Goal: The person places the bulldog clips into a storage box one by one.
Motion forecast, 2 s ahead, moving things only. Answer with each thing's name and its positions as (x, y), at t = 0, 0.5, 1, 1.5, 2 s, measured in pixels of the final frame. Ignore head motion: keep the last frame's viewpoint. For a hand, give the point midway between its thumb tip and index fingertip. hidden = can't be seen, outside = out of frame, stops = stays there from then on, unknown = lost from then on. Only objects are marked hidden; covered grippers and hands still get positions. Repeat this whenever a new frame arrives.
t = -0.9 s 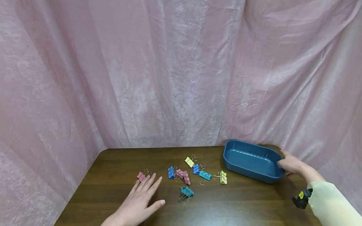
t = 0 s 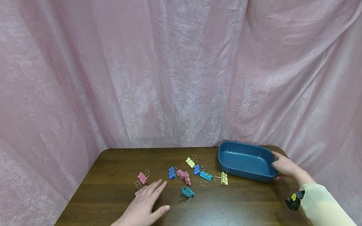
blue plastic storage box: (248, 161) (241, 162) (241, 167) (245, 168) (245, 168)
left hand: (166, 192) (169, 192) (171, 193) (173, 190) (187, 178)
right hand: (271, 158) (262, 157) (263, 161) (267, 162) (267, 162)

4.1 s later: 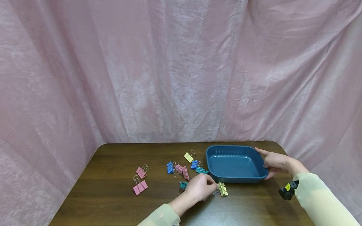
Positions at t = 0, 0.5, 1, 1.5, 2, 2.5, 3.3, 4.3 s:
yellow bulldog clip: (222, 190) (223, 189) (223, 189) (224, 196) (225, 198) (225, 202) (215, 181) hidden
left hand: (215, 186) (216, 187) (216, 188) (215, 191) (216, 193) (215, 195) (204, 176) unknown

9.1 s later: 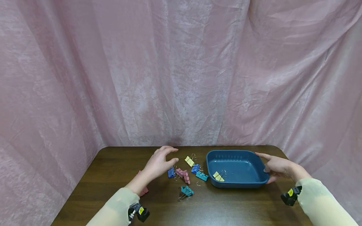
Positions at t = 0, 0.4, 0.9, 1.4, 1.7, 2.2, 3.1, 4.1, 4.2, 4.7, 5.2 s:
left hand: (177, 154) (173, 158) (171, 160) (170, 165) (171, 171) (177, 180) (184, 188) (184, 188) (184, 188) (184, 187) (185, 183)

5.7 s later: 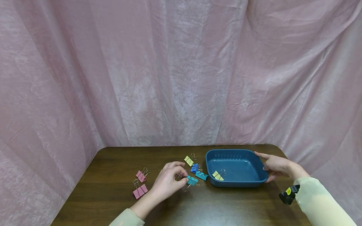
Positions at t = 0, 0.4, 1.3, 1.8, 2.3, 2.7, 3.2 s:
teal bulldog clip: (192, 181) (193, 177) (195, 172) (198, 167) (203, 163) (207, 161) hidden
left hand: (185, 178) (186, 175) (188, 170) (191, 165) (196, 161) (199, 159) unknown

